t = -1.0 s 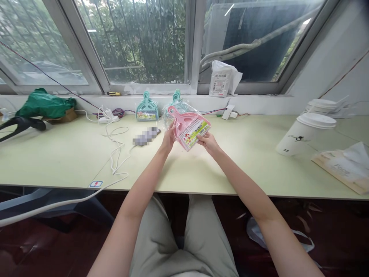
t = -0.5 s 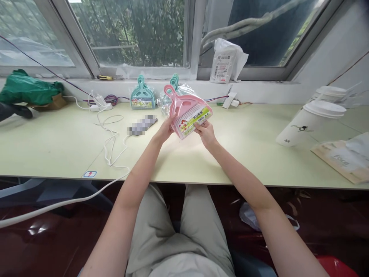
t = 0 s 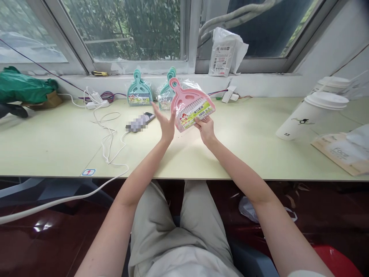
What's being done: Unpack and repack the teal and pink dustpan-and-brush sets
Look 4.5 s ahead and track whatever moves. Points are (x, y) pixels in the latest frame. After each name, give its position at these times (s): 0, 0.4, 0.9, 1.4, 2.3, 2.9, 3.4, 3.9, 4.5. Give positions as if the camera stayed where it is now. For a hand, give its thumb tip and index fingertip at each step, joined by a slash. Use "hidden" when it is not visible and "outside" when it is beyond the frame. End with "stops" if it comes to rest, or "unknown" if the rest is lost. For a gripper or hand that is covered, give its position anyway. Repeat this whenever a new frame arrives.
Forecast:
pink dustpan-and-brush set in clear wrapper: (191, 107) (186, 111) (182, 114) (180, 116) (187, 110) (193, 107) (192, 109) (186, 111) (186, 116)
left hand: (175, 107)/(164, 99) (183, 115)/(183, 114) (183, 114)/(183, 110) (185, 117)/(187, 116) (192, 124)/(195, 120) (188, 122)/(193, 117) (183, 109)/(177, 105) (181, 118)/(177, 113) (185, 124)/(185, 118)
right hand: (193, 116)/(198, 114) (188, 120)/(192, 118) (185, 122)/(189, 119) (185, 123)/(188, 119) (191, 119)/(194, 117) (197, 117)/(199, 115) (197, 116)/(199, 114) (194, 119)/(194, 121) (197, 121)/(199, 118)

